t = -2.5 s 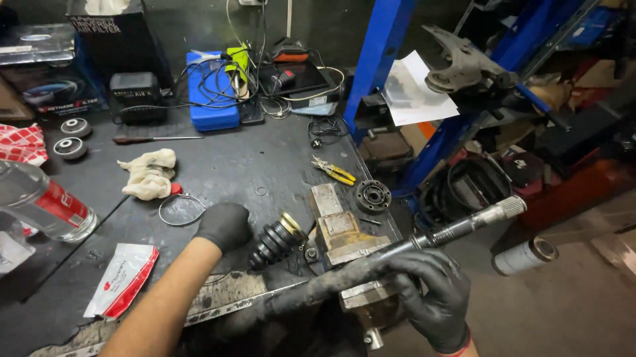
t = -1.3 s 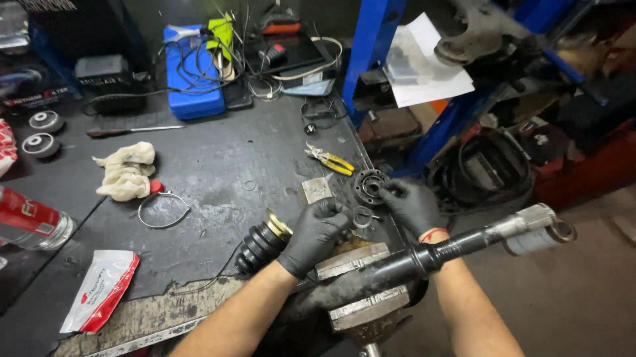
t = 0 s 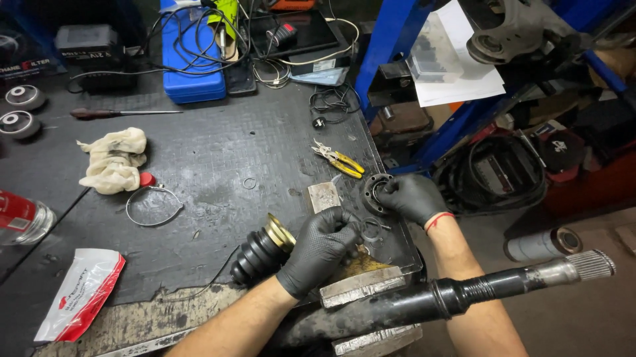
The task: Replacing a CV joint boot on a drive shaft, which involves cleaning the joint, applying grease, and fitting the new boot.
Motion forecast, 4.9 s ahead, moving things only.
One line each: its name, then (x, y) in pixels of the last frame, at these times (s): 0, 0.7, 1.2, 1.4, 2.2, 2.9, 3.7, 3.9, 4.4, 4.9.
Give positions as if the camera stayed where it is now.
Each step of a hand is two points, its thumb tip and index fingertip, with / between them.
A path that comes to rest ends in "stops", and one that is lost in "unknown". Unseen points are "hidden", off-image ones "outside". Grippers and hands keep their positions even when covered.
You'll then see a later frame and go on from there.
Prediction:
off-white rag: (113, 161) (113, 161) (113, 161) (113, 161) (113, 161) outside outside outside outside (63, 324)
thin metal ring washer: hidden hidden (279, 284) (263, 311) (136, 280) stops
dark metal ring washer: hidden hidden (301, 298) (288, 304) (216, 319) (247, 278) hidden hidden hidden (266, 299)
left hand: (362, 224)/(360, 230) (347, 247)/(344, 256) (301, 261)/(294, 270) (285, 282)/(276, 288) (167, 216)/(166, 221) (20, 177)/(13, 171) outside/(196, 319) (158, 350)/(190, 340) (187, 356)/outside (163, 273)/(137, 255)
right hand: (377, 202)/(383, 200) (543, 341)/(533, 335) (304, 305)/(299, 312) (298, 310)/(293, 315) (227, 325)/(220, 323) (256, 286)/(263, 275) (250, 309)/(257, 312) (245, 308)/(252, 307) (214, 337)/(220, 344) (274, 302)/(274, 301)

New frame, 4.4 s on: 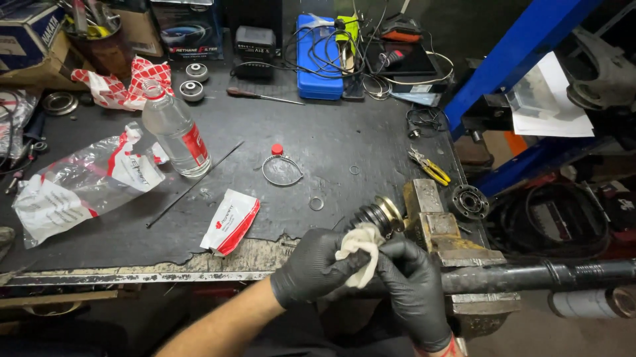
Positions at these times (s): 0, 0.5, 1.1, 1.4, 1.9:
off-white rag: (360, 252) (297, 209) (282, 208) stops
thin metal ring washer: (316, 203) (316, 203) (355, 219) (379, 228) (394, 236)
left hand: (367, 255)/(353, 270) (298, 215)/(281, 197) (339, 208)/(333, 207) (370, 233)/(379, 214) (394, 232)/(392, 219)
right hand: (371, 254)/(375, 260) (410, 243)/(410, 242) (419, 250)/(419, 246) (417, 253)/(420, 250) (411, 249)/(412, 254)

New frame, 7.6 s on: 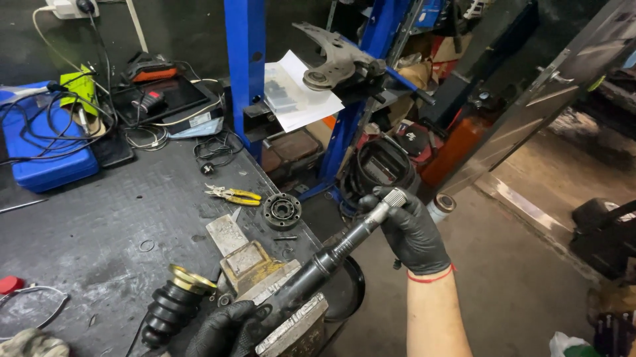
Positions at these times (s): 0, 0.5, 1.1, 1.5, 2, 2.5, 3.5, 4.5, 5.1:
black ribbed CV boot with brass flange: (176, 304) (176, 304) (176, 304) (176, 304) (176, 304) (176, 304) (169, 299) (197, 280) (411, 235)
off-white rag: (32, 346) (32, 346) (32, 346) (32, 346) (32, 346) (46, 346) outside stops
thin metal ring washer: hidden (182, 267) (139, 247) (133, 256) stops
dark metal ring washer: hidden hidden hidden outside (89, 318) (88, 324) stops
right hand: (381, 206)/(374, 190) (393, 185)/(376, 180) unknown

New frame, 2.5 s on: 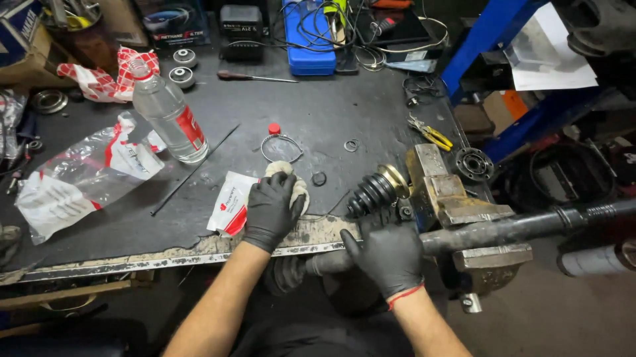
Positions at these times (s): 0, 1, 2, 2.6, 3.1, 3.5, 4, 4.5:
black ribbed CV boot with brass flange: (377, 191) (373, 190) (444, 177) outside outside outside outside outside
off-white rag: (286, 180) (271, 182) stops
left hand: (301, 199)/(294, 178) (346, 215)/(339, 188) (427, 205)/(418, 180) outside (543, 240)/(567, 199) (547, 258)/(552, 200) (565, 260)/(575, 201) (573, 257)/(582, 201)
right hand: (343, 233)/(369, 232) (348, 231)/(367, 234) (420, 239)/(413, 227) outside outside outside outside outside

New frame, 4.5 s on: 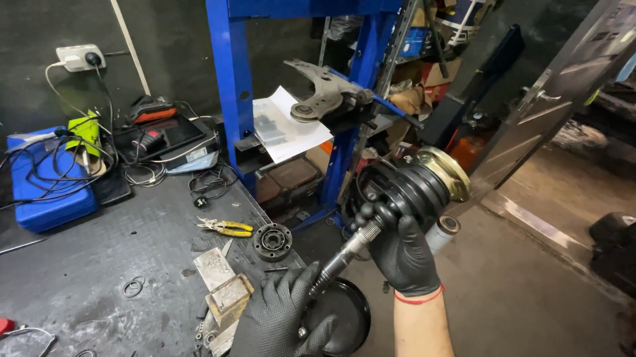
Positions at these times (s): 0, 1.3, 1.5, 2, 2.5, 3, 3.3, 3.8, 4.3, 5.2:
black ribbed CV boot with brass flange: (419, 189) (402, 179) (404, 178) (394, 177) (396, 179) (404, 186) (396, 187) (402, 190) (391, 188) (404, 195)
right hand: (405, 216)/(372, 196) (386, 204)/(372, 193) (379, 201)/(375, 197) (379, 205)/(360, 202) (382, 208)/(362, 206) (376, 210)/(359, 207) (377, 209)/(360, 209) (375, 211)/(354, 213) (378, 217)/(357, 217) (378, 214)/(375, 222)

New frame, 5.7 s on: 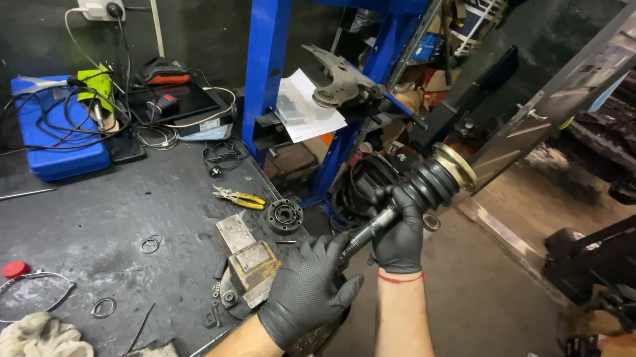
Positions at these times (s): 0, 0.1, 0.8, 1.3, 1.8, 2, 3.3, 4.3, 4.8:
black ribbed CV boot with brass flange: (435, 180) (434, 180) (428, 184) (431, 185) (419, 181) (415, 181) (417, 188) stops
left hand: (358, 279)/(351, 237) (359, 279)/(349, 237) (358, 280)/(350, 236) (357, 280)/(347, 233) (359, 278)/(348, 235) (363, 277)/(348, 237) (431, 163)/(421, 167) (430, 175)/(420, 177) (430, 169)/(420, 175)
right hand: (395, 191)/(391, 192) (396, 190)/(392, 193) (400, 192)/(391, 194) (393, 191)/(386, 196) (456, 211)/(414, 172) (447, 180)/(440, 165) (415, 203)/(418, 175) (395, 204)/(411, 184) (398, 205)/(414, 179)

